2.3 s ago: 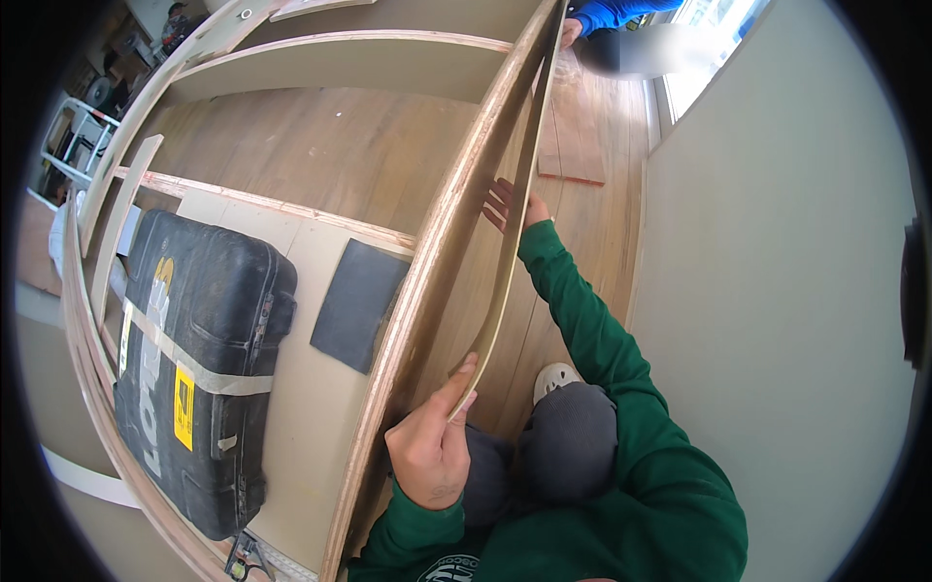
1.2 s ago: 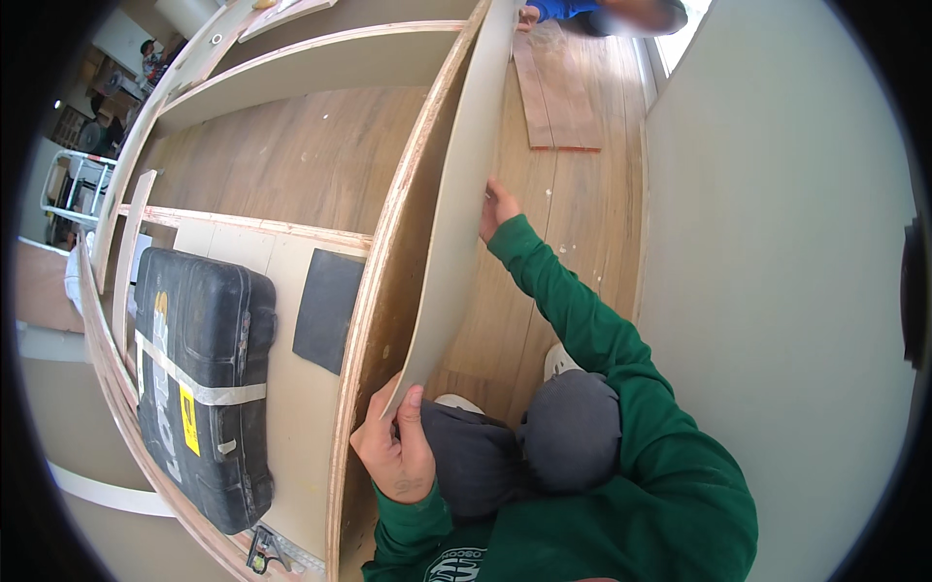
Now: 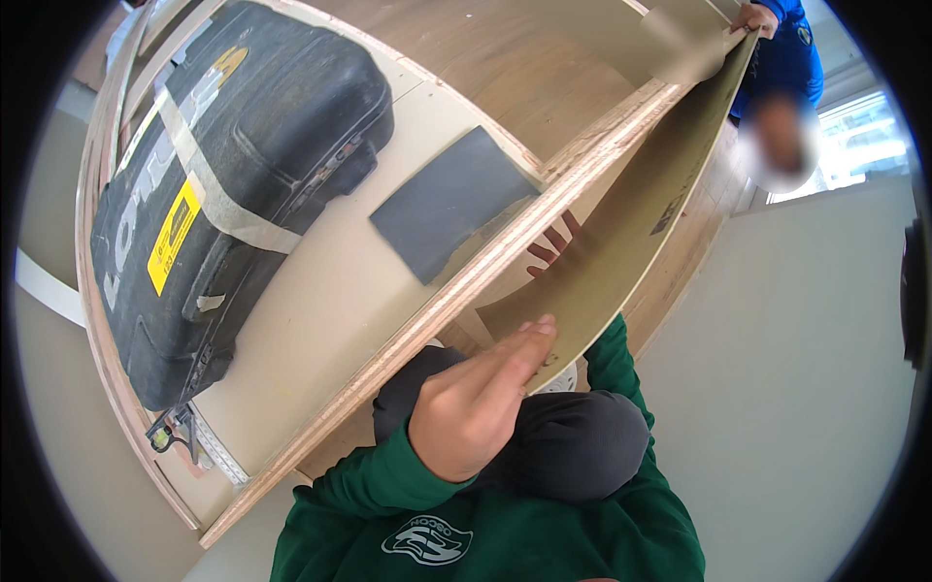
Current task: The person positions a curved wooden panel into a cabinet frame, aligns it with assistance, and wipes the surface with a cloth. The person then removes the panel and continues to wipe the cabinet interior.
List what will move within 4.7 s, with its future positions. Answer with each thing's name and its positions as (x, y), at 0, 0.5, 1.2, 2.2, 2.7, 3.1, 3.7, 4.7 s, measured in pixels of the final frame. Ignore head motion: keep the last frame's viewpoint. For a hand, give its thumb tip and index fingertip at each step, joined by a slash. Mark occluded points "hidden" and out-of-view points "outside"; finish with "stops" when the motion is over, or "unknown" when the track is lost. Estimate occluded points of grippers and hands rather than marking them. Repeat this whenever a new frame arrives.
long flexible beige laminate panel: (658, 196) (662, 210) (656, 213) (656, 213) (656, 212) (659, 213) (508, 210) (520, 185)
left hand: (511, 363)/(536, 328) (498, 363)/(538, 320) (496, 354)/(527, 315) (497, 355)/(533, 315) (505, 359)/(533, 316) (526, 367)/(547, 325) (462, 333)/(454, 308) (440, 318)/(416, 288)
right hand: (583, 245)/(561, 210) (586, 247)/(577, 214) (583, 265)/(573, 233) (567, 287)/(552, 259) (558, 303)/(541, 277) (547, 314)/(526, 290) (482, 287)/(477, 279) (463, 271)/(466, 271)

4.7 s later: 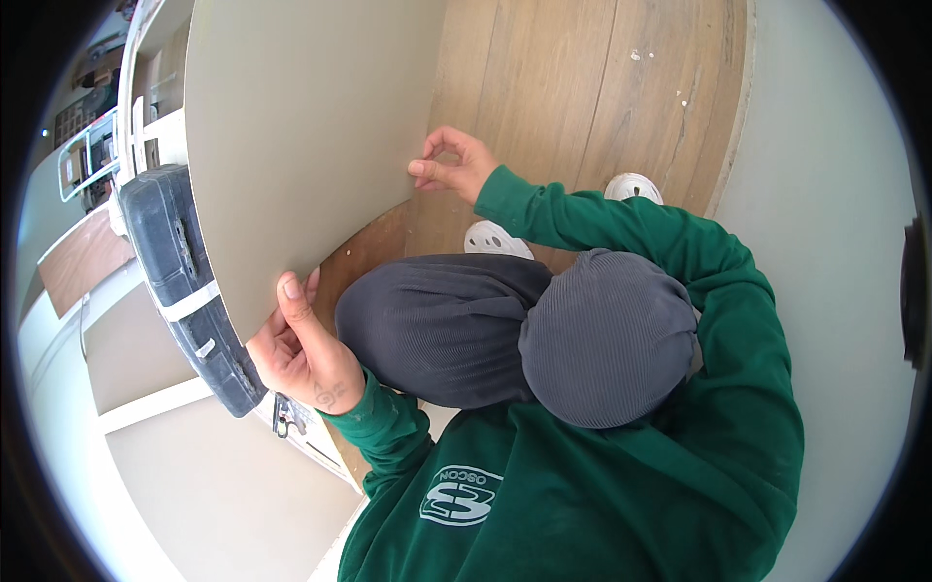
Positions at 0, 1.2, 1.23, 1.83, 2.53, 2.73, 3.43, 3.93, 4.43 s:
long flexible beige laminate panel: (320, 87) (322, 62) (324, 55) outside hidden hidden hidden hidden hidden
left hand: (281, 284)/(264, 270) (282, 276)/(263, 262) (282, 277)/(265, 264) (296, 272)/(277, 251) (244, 198)/(214, 163) (265, 191)/(238, 154) (276, 220)/(250, 165) unknown
right hand: (411, 165)/(421, 159) (414, 154)/(416, 151) (413, 155)/(415, 152) (421, 150)/(423, 145) (420, 149)/(423, 150) (419, 152)/(421, 155) (694, 54)/(702, 38) (723, 48)/(706, 12) (710, 43)/(704, 20)

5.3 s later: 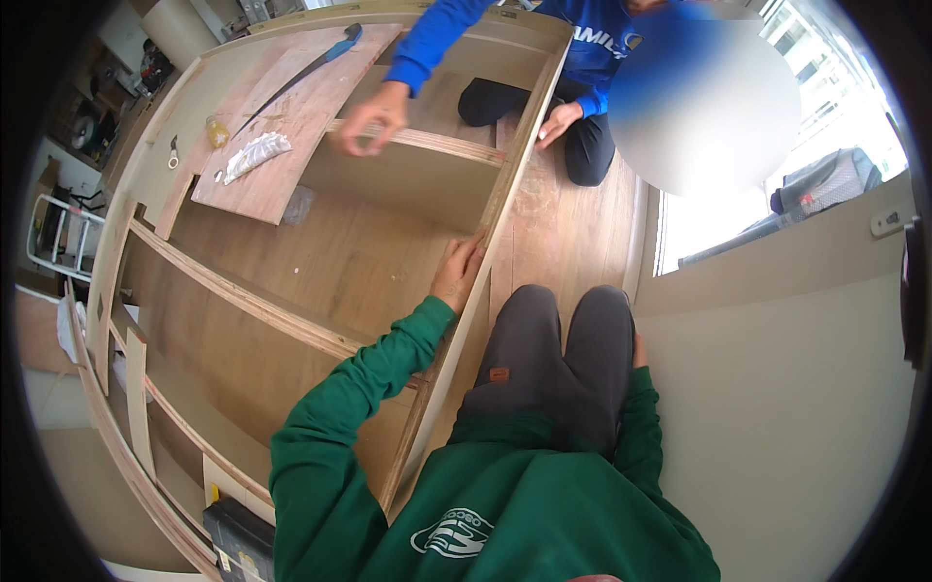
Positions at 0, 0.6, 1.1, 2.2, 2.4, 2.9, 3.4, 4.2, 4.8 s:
long flexible beige laminate panel: (492, 240) (495, 218) (505, 167) (522, 136) (518, 140) (512, 143) (511, 141) (517, 148) (511, 139)
left hand: (482, 250)/(482, 234) (478, 235)/(474, 223) (522, 71)/(520, 87) (544, 72)/(540, 78) (546, 76)/(530, 75) (537, 76)/(520, 74) (537, 72)/(526, 74) (560, 50)/(541, 59) (546, 56)/(531, 54)
right hand: (625, 333)/(621, 328) (585, 178)/(575, 169) (542, 97)/(550, 86) (542, 87)/(550, 74) (540, 89)/(547, 78) (538, 91)/(543, 81) (538, 87)/(541, 80) (547, 90)/(549, 80) (548, 86)/(552, 71)

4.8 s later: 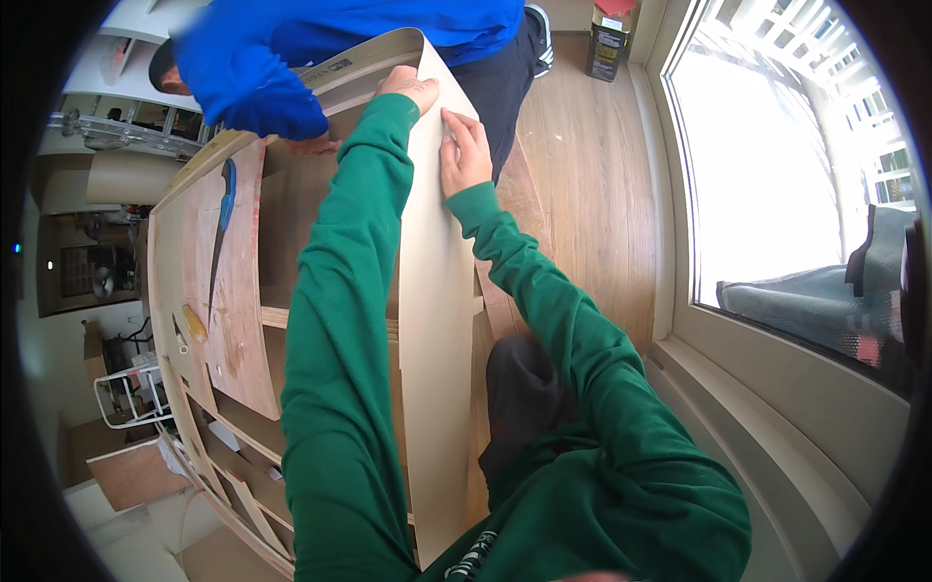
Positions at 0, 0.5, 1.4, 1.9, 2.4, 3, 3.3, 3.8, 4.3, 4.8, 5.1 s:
long flexible beige laminate panel: (435, 247) (445, 234) (539, 225) (480, 246) (434, 244) (453, 247) (501, 240) (543, 259) (491, 267) (461, 266) (456, 271)
left hand: (432, 82)/(417, 82) (377, 169)/(389, 164) (394, 275)/(373, 244) (386, 271)/(375, 251) (372, 272)/(370, 258) (380, 269)/(379, 256) (389, 267)/(381, 256) (394, 258)/(383, 250) (386, 257)/(381, 249) (380, 261)/(378, 254) (381, 262)/(380, 257)
right hand: (451, 138)/(446, 110) (465, 83)/(453, 74) (470, 51)/(458, 45) (471, 52)/(455, 53) (471, 70)/(450, 73) (460, 81)/(455, 79) (484, 72)/(471, 79) (520, 135)/(498, 139) (491, 102)/(479, 108) (495, 110)/(477, 129) (485, 101)/(475, 121)

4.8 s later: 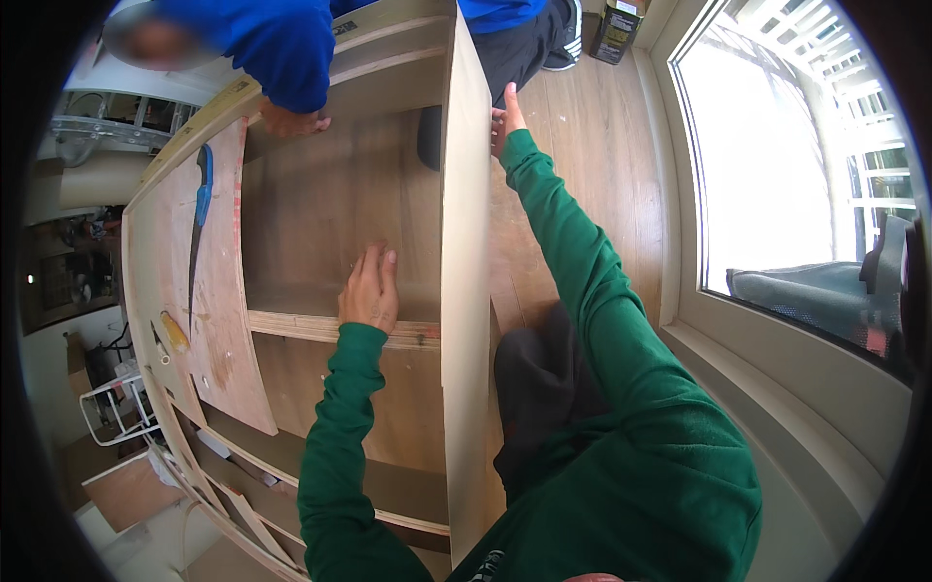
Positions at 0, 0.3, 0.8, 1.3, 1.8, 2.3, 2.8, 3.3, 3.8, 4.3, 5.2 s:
long flexible beige laminate panel: (466, 255) (461, 258) (474, 253) (462, 379) (468, 450) (462, 490) (471, 484) (505, 430) (469, 508) (501, 514) (475, 555)
left hand: (388, 254)/(382, 245) (389, 255)/(385, 248) (393, 255)/(386, 248) (395, 249)/(376, 244) (412, 567)/(412, 557) (461, 548)/(463, 536) (470, 558)/(460, 541) (469, 554)/(464, 539) outside outside outside
right hand: (505, 87)/(480, 107) (493, 78)/(477, 100) (489, 76)/(483, 97) (473, 216)/(464, 175) (457, 335)/(430, 283) (512, 201)/(510, 173) (521, 289)/(516, 251) (494, 542)/(483, 525) (499, 495)/(483, 476) (499, 564)/(487, 557) (506, 564)/(495, 550)

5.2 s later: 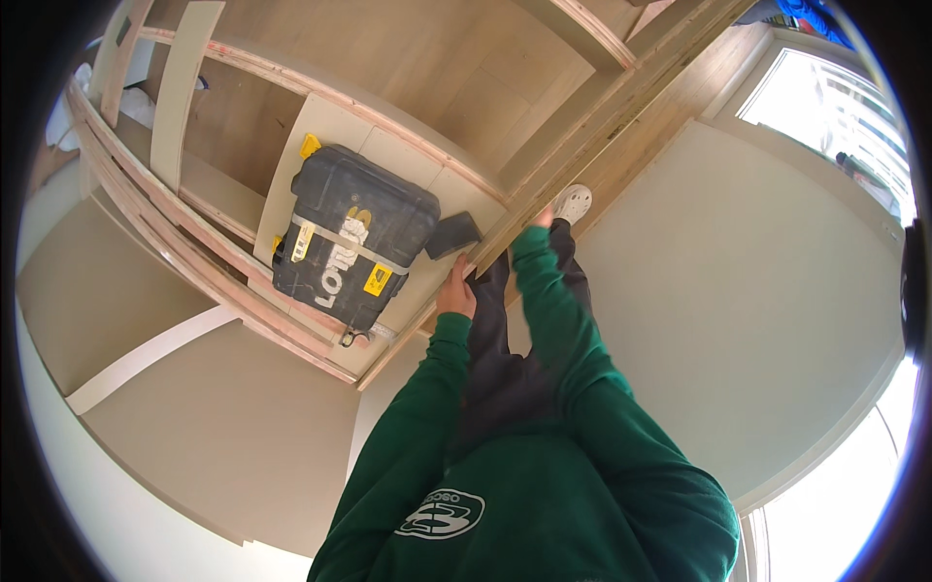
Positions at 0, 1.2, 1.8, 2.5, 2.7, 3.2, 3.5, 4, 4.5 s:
long flexible beige laminate panel: (655, 95) (622, 128) stops
left hand: (460, 282)/(462, 259) (474, 324)/(457, 314) (479, 333)/(461, 320) (480, 314)/(457, 287) (462, 313)/(440, 290) (480, 305)/(457, 283) (485, 303)/(462, 280) (492, 306)/(471, 283) (497, 303)/(476, 285)
right hand: (553, 191)/(532, 179) (537, 235)/(510, 234) (511, 229)/(486, 224) (561, 212)/(542, 216) (509, 207)/(479, 198) (520, 176)/(490, 164) (564, 187)/(538, 176) (524, 147)/(503, 144) (521, 155)/(513, 156)

